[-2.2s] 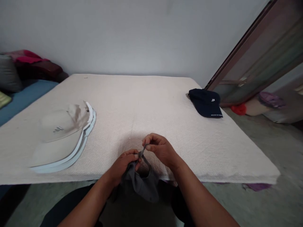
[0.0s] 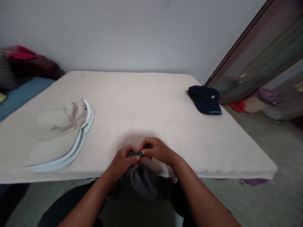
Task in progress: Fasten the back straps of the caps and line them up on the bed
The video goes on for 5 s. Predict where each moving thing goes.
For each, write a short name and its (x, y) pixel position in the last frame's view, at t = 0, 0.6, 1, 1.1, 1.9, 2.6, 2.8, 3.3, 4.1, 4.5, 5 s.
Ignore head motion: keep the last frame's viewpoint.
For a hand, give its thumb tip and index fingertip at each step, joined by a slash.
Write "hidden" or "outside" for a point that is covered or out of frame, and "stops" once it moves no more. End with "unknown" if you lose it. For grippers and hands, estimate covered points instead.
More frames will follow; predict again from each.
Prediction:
right hand: (142, 153)/(141, 151) (141, 153)/(141, 151) (141, 154)/(141, 152) (141, 154)/(141, 151) (141, 153)/(140, 151) (139, 156)/(138, 151) (140, 157)/(137, 152) (140, 153)/(139, 150) (139, 152)/(138, 149) (139, 155)/(134, 152) (142, 160)/(138, 156)

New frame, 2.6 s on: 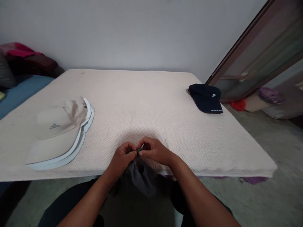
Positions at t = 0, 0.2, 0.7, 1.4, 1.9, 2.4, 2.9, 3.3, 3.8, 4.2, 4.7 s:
gray cap with 'Always' lettering: (143, 177) (143, 177) (142, 176) (142, 175) (141, 175) (142, 177) (140, 174) (140, 177) (144, 176) (138, 186) (117, 149)
left hand: (138, 153)/(135, 151) (138, 153)/(135, 151) (138, 151)/(136, 149) (138, 150)/(137, 149) (137, 153)/(134, 154) (138, 157)/(136, 158) (132, 155)/(132, 155) (140, 152)/(140, 155) (139, 152)/(139, 161) (131, 150)/(137, 150) (81, 125)/(98, 122)
right hand: (140, 154)/(138, 149) (140, 155)/(137, 150) (140, 151)/(139, 148) (139, 150)/(138, 147) (139, 154)/(135, 150) (143, 158)/(138, 155) (143, 154)/(141, 151) (141, 159)/(138, 153) (151, 148)/(148, 142) (146, 143)/(144, 141) (155, 151)/(151, 143)

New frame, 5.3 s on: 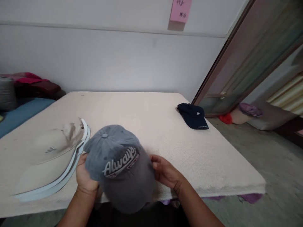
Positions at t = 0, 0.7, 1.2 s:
gray cap with 'Always' lettering: (121, 166) (144, 151) (170, 110)
left hand: (91, 155)/(95, 143) (112, 146)/(115, 139) (124, 145)/(126, 143)
right hand: (152, 166)/(148, 161) (172, 150)/(165, 145) (187, 112)/(185, 110)

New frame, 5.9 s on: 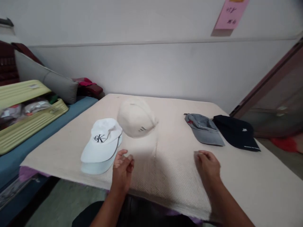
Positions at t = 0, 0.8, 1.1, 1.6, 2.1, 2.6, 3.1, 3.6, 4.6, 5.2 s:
beige cap: (137, 126) (171, 191) (171, 194) (176, 205) (176, 205) (177, 207) (177, 210) (179, 212) stops
left hand: (132, 155)/(126, 152) (148, 158)/(155, 162) (151, 165)/(153, 161) (171, 178)/(174, 174) (170, 172)/(171, 170) (172, 172)/(172, 171) (174, 173)/(173, 174) (174, 175)/(174, 177) (177, 179)/(176, 182) (173, 175)/(174, 176)
right hand: (198, 153)/(198, 153) (192, 176)/(182, 167) (203, 189)/(185, 179) (187, 164)/(183, 170) (184, 167)/(185, 171) (181, 172)/(182, 177) (181, 176)/(184, 183) (182, 178)/(188, 185) (182, 178)/(180, 177) (185, 173)/(182, 178)

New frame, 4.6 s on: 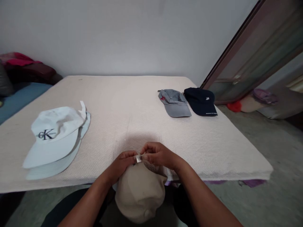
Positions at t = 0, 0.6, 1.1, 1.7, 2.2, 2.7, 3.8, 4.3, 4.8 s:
beige cap: (140, 190) (139, 190) (141, 191) (140, 190) (142, 192) (143, 192) (144, 193) (136, 178) (122, 154)
left hand: (140, 158)/(140, 161) (136, 156)/(137, 156) (140, 160)/(140, 161) (136, 157)/(135, 159) (140, 162)/(136, 164) (140, 161)/(138, 163) (140, 160)/(144, 165) (119, 143)/(125, 146) unknown
right hand: (143, 157)/(143, 156) (146, 151)/(145, 156) (144, 157)/(143, 156) (145, 155)/(145, 158) (146, 158)/(150, 162) (144, 159)/(143, 156) (141, 164)/(141, 160) (148, 146)/(143, 152) (154, 159)/(146, 149)

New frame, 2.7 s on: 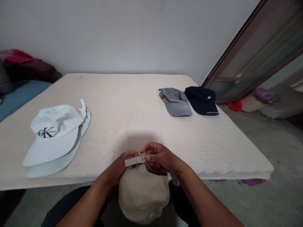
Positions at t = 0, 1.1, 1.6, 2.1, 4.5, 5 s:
beige cap: (143, 191) (145, 191) (137, 177) (122, 153) (149, 100) (149, 100)
left hand: (141, 160)/(139, 161) (140, 159)/(145, 164) (119, 142)/(125, 145) unknown
right hand: (145, 158)/(143, 155) (142, 162)/(141, 159) (149, 145)/(144, 151) (155, 158)/(147, 147) (155, 126)/(153, 127) (156, 127)/(153, 127)

